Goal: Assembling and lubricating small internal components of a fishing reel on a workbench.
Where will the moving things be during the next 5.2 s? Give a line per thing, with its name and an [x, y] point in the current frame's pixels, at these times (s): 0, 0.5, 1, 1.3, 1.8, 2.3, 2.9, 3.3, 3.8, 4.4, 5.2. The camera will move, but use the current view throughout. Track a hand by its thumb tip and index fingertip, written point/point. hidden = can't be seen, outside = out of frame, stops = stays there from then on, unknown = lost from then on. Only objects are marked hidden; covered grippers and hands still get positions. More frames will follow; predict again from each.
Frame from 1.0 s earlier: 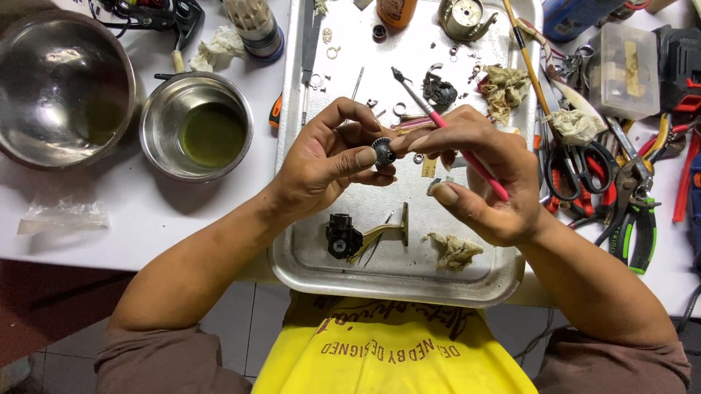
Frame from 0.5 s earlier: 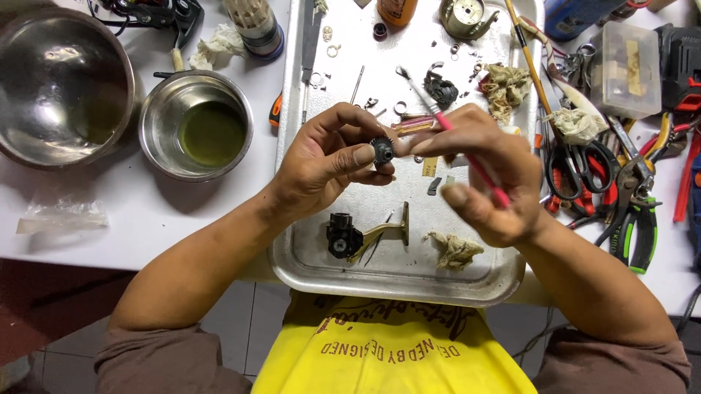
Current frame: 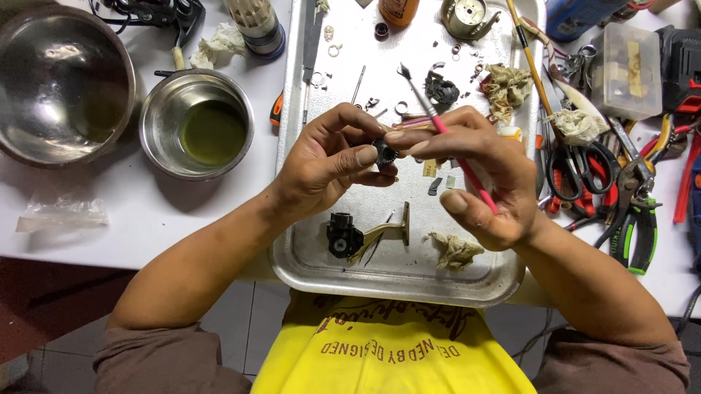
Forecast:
pink-handled small brush: [449, 138] [450, 135] [461, 133] [463, 131] [447, 135] [450, 129] [448, 131] [446, 137] [439, 141] [442, 140] [448, 134]
right hand: [445, 195]/[421, 152] [455, 196]/[422, 151] [460, 188]/[434, 150] [465, 189]/[435, 154] [462, 199]/[425, 156] [470, 201]/[427, 156] [468, 196]/[428, 157] [460, 198]/[416, 151] [465, 204]/[415, 160] [469, 201]/[418, 163] [480, 194]/[429, 156]

